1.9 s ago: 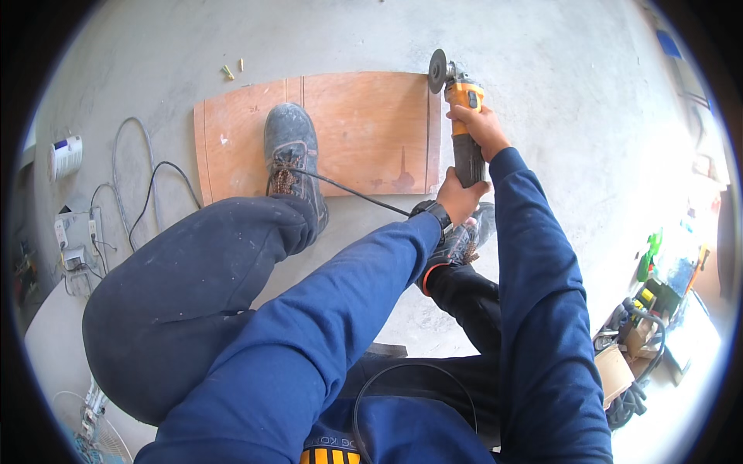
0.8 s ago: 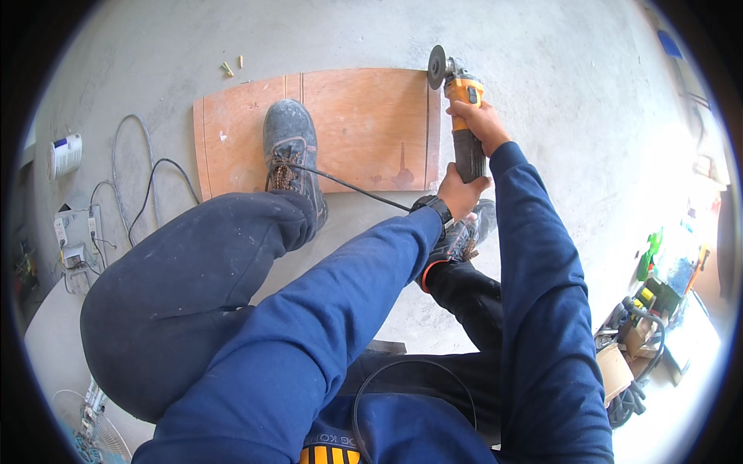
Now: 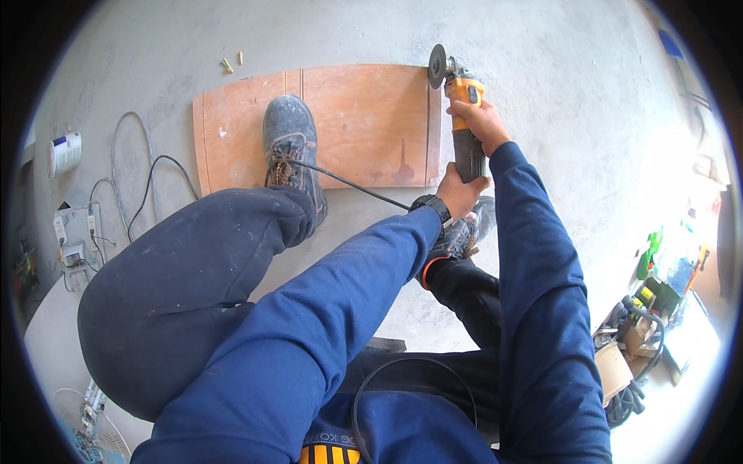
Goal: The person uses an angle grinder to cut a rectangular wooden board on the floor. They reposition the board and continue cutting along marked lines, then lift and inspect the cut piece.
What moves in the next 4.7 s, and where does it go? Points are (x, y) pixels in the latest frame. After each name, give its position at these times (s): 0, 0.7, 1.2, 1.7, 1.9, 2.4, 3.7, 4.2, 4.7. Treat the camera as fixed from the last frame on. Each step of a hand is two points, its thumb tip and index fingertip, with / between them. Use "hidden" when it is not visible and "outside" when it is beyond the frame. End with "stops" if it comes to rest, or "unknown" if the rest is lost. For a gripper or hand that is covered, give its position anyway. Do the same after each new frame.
orange and black angle grinder: (466, 115) (463, 117) (463, 119) (461, 121) (460, 127) (463, 131) (474, 146) (475, 148) (472, 153)
left hand: (489, 181)/(469, 170) (488, 185)/(469, 173) (487, 186)/(467, 176) (485, 190)/(467, 179) (484, 195)/(468, 184) (485, 199)/(473, 188) (493, 213)/(477, 202) (496, 215)/(480, 204) (495, 221)/(480, 209)
right hand: (450, 109)/(455, 107) (447, 111)/(454, 109) (447, 114)/(454, 110) (445, 117)/(452, 114) (445, 122)/(451, 119) (447, 126)/(454, 122) (457, 145)/(462, 140) stops

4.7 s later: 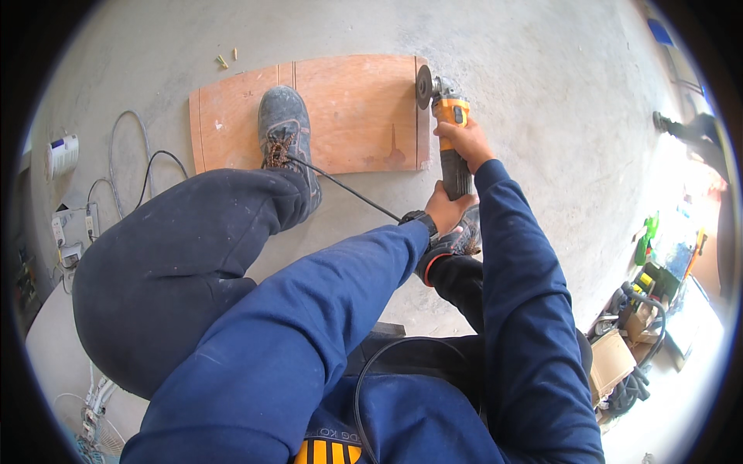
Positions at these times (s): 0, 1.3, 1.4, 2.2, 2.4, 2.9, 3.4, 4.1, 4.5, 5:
orange and black angle grinder: (452, 132) (447, 151) (446, 153) (447, 157) (448, 159) (448, 164) (448, 168) (445, 173) (443, 176) (441, 180)
left hand: (474, 198)/(458, 187) (460, 214)/(449, 206) (458, 216)/(447, 207) (465, 222)/(445, 211) (463, 224)/(446, 213) (467, 229)/(448, 218) (464, 233)/(446, 221) (459, 237)/(440, 226) (457, 239)/(438, 227) (457, 244)/(438, 232)
right hand: (438, 129)/(444, 125) (434, 147)/(438, 142) (433, 149)/(437, 143) (434, 154)/(440, 149) (434, 155)/(440, 151) (436, 161)/(439, 154) (433, 163)/(439, 156) (432, 170)/(437, 161) (429, 172)/(436, 166) (428, 175)/(434, 168)

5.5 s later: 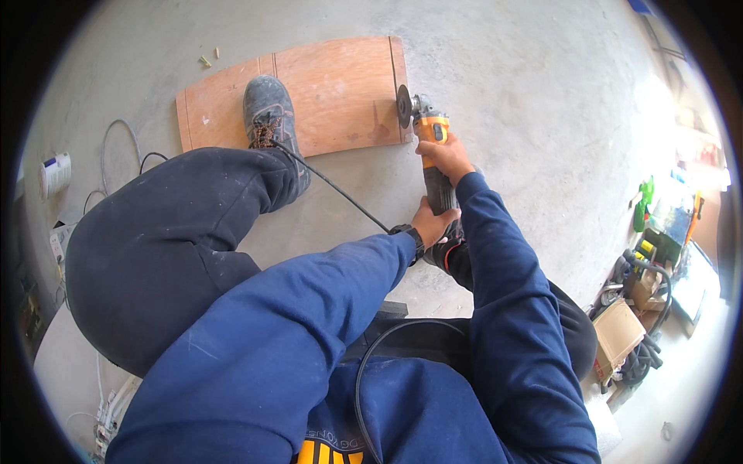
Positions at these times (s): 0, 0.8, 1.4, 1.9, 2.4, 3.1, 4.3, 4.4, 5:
orange and black angle grinder: (433, 150) (430, 155) (428, 158) (427, 162) (426, 166) (425, 174) (429, 162) (429, 157) (429, 149)
left hand: (457, 208)/(441, 199) (454, 216)/(436, 206) (450, 215)/(434, 208) (448, 221)/(432, 213) (448, 228)/(430, 217) (446, 235)/(428, 224) (452, 222)/(433, 214) (453, 220)/(434, 212) (453, 211)/(438, 199)
right hand: (418, 147)/(425, 141) (415, 152)/(421, 146) (413, 158)/(419, 148) (414, 161)/(417, 152) (413, 166)/(418, 156) (412, 173)/(417, 162) (413, 160)/(418, 152) (413, 158)/(418, 150) (414, 149)/(421, 143)

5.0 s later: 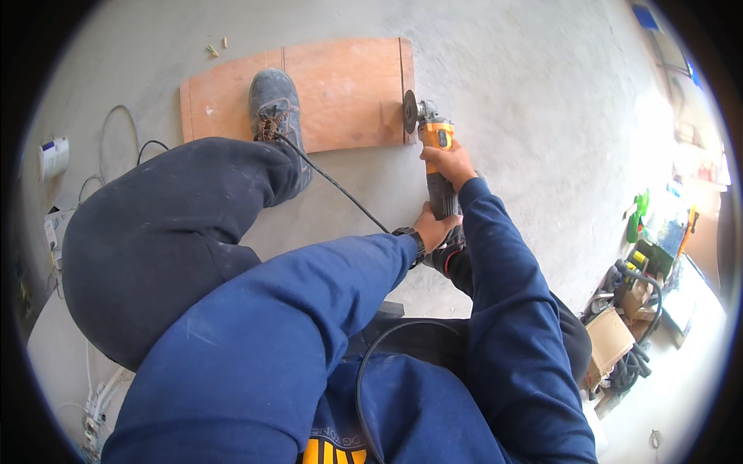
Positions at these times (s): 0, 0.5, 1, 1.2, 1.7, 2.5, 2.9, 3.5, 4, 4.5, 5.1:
orange and black angle grinder: (437, 154) (435, 171) (433, 176) (432, 179) (432, 175) (434, 136) (432, 131) (433, 123) (432, 102) (432, 82) (430, 73)
left hand: (457, 217)/(442, 205) (449, 232)/(438, 219) (452, 238)/(434, 226) (451, 241)/(432, 228) (449, 238)/(432, 225) (457, 200)/(436, 192) (456, 194)/(433, 186) (455, 186)/(436, 178) (456, 164)/(433, 158) (455, 142)/(444, 139) (454, 134)/(443, 130)
right hand: (422, 154)/(429, 148) (422, 170)/(427, 160) (420, 177)/(425, 166) (420, 179)/(423, 167) (418, 176)/(423, 164) (418, 136)/(425, 129) (417, 130)/(425, 124) (417, 121)/(425, 115) (416, 101)/(422, 96) (416, 80)/(422, 78) (415, 72)/(421, 71)

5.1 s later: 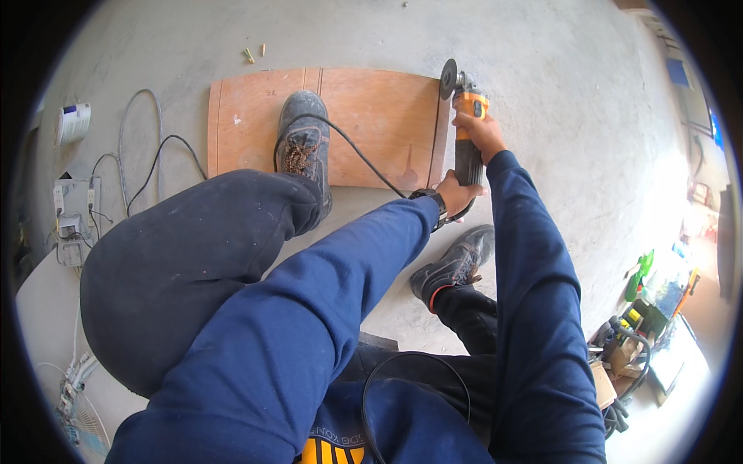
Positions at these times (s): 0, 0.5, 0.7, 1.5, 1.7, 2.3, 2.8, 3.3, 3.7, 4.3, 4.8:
orange and black angle grinder: (469, 123) (466, 145) (464, 151) (458, 193) (478, 185) (570, 186) (611, 316) (609, 318) (609, 326) (604, 336) (606, 340)
rectangular wooden board: (329, 126) (329, 126) (329, 126) (329, 126) (329, 126) (329, 126) (329, 126) (328, 115) (324, 140) (332, 183) outside
left hand: (482, 190)/(471, 182) (479, 212)/(461, 201) (475, 218)/(461, 208) (456, 257)/(440, 236) (460, 247)/(455, 235) (502, 242)/(501, 204) (456, 183)/(439, 163) (349, 104)/(340, 59) (353, 122)/(353, 90) (335, 172)/(338, 144) outside
right hand: (455, 120)/(460, 119) (451, 143)/(458, 138) (449, 148)/(455, 142) (462, 177)/(455, 175) (499, 172)/(477, 168) (583, 185)/(568, 160) (628, 308)/(621, 282) (625, 315)/(617, 289) (630, 320)/(620, 293) (629, 333)/(615, 305) (632, 338)/(618, 312)

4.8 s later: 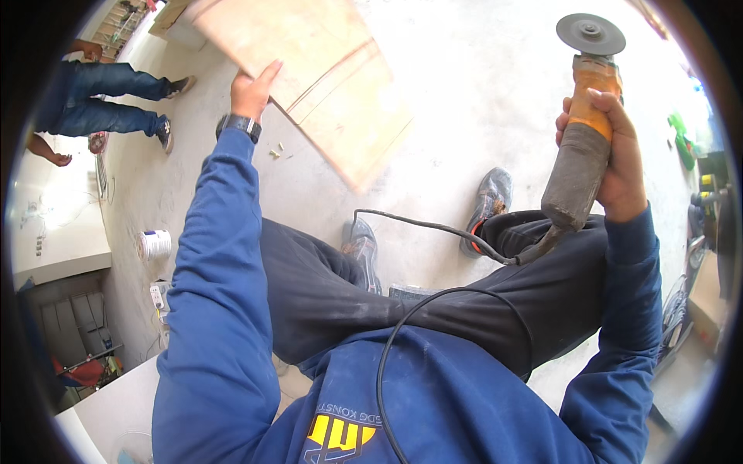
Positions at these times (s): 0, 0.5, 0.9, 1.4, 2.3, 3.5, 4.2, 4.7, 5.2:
orange and black angle grinder: (587, 125) (587, 122) (578, 117) (559, 114) (547, 112) (518, 89) (514, 112) (490, 142) (519, 125)
rectangular wooden board: (308, 72) (348, 143) (360, 158) stops
left hand: (280, 63)/(275, 60) (314, 169)/(319, 170) (328, 189)/(333, 196) (409, 142)/(404, 145) (502, 128)/(509, 146) (549, 165)/(515, 122) (540, 164)/(523, 137) (521, 171)/(503, 158) (400, 164)/(378, 147)
right hand: (589, 90)/(570, 98) (586, 88)/(569, 94) (574, 83)/(558, 86) (553, 77)/(541, 84) (533, 77)/(530, 89) (498, 68)/(503, 76) (506, 78)/(498, 96) (489, 110)/(482, 130) (509, 115)/(511, 128)

